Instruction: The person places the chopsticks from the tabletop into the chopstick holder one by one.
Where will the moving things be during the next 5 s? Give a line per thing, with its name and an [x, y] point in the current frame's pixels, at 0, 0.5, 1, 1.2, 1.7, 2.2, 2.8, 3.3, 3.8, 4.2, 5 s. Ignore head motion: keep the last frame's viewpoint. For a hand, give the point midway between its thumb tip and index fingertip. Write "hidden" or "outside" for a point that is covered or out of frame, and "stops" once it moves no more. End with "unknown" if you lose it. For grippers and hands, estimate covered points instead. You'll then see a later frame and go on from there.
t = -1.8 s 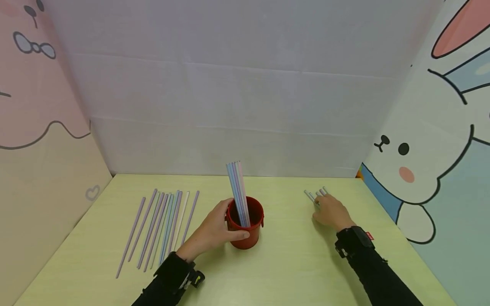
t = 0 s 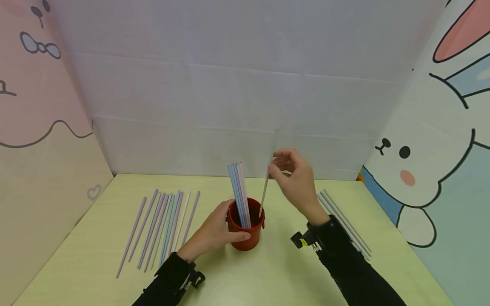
pale green chopstick: [269, 173] [261, 188] [255, 196] [247, 194] stops
pale green chopstick: hidden [338, 227] [338, 227] [338, 227] [338, 227] [338, 227] [338, 227] [338, 227] [326, 216] [308, 190] [271, 180]
right hand: [271, 162] [261, 178] [257, 187] [256, 188] [285, 184] [317, 196] [322, 208] [325, 215] [319, 206] [307, 181] [272, 178]

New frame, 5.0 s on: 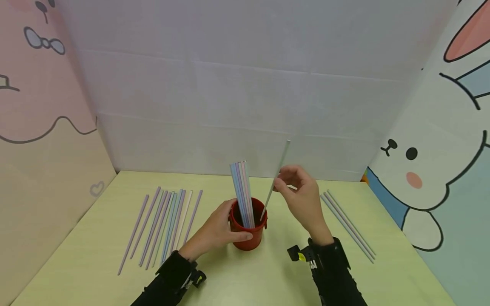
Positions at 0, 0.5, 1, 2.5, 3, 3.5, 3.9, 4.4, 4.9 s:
pale green chopstick: [275, 180] [264, 190] [260, 194] [251, 194] stops
blue chopstick: [347, 229] [347, 229] [347, 229] [347, 229] [346, 228] [342, 230] [328, 209] [298, 179] [275, 169]
right hand: [276, 178] [265, 188] [262, 192] [332, 204] [333, 215] [334, 219] [323, 200] [298, 174] [275, 168]

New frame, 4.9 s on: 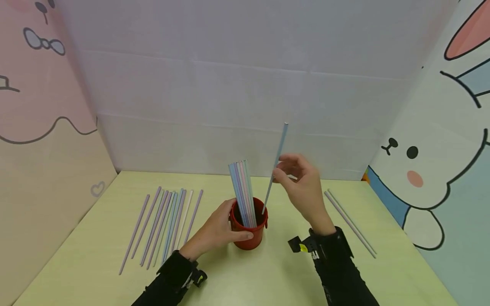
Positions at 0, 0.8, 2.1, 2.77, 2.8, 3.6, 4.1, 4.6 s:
blue chopstick: [275, 168] [264, 188] [254, 192] stops
purple chopstick: [350, 224] [350, 224] [350, 224] [350, 224] [350, 224] [350, 225] [338, 219] [307, 182]
right hand: [275, 167] [264, 187] [319, 184] [336, 201] [336, 202] [341, 216] [334, 215] [307, 181]

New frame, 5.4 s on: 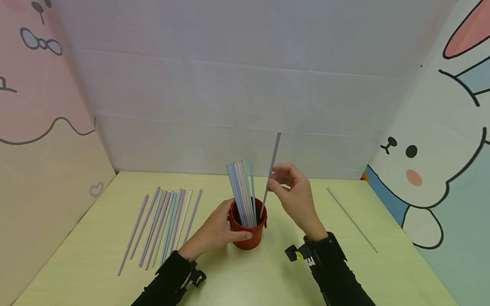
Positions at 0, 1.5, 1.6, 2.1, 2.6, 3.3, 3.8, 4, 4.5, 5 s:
purple chopstick: [270, 175] [255, 192] stops
pale green chopstick: [352, 220] [352, 220] [352, 220] [352, 220] [352, 220] [351, 219] [317, 183] [302, 172] [267, 177] [256, 189]
right hand: [270, 176] [275, 188] [283, 184] [324, 189] [342, 204] [346, 212] [316, 181] [302, 172] [267, 181] [256, 195]

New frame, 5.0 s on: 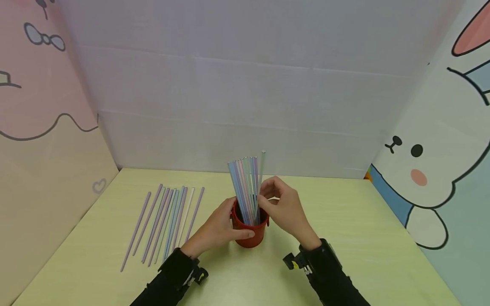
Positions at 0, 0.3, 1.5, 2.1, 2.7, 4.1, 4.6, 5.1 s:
purple chopstick: [194, 218] [194, 218] [194, 218] [194, 218] [194, 218] [209, 184] [237, 167] [250, 181]
left hand: [250, 214] [250, 214] [248, 215] [215, 197] [199, 206] [209, 178] [234, 164] [246, 180]
right hand: [259, 194] [256, 198] [265, 197] [272, 203] [272, 207] [260, 211] [250, 213] [250, 213]

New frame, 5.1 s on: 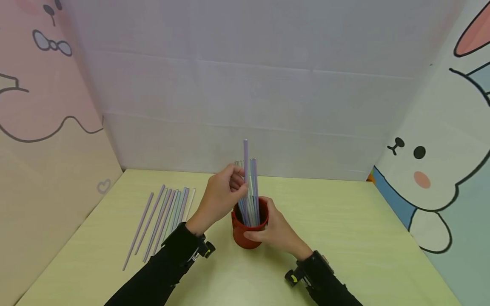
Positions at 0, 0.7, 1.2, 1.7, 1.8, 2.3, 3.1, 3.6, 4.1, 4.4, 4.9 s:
purple chopstick: [247, 182] [247, 194] hidden hidden hidden hidden hidden hidden hidden hidden hidden
pale pink chopstick: [185, 223] [185, 223] [185, 223] [185, 223] [185, 223] [186, 224] [204, 205] [221, 165] [253, 179] [258, 188] [260, 196]
left hand: [245, 182] [246, 201] [240, 197] [199, 194] [196, 198] [190, 207] [204, 184] [216, 157] [248, 168] [252, 180] [254, 192]

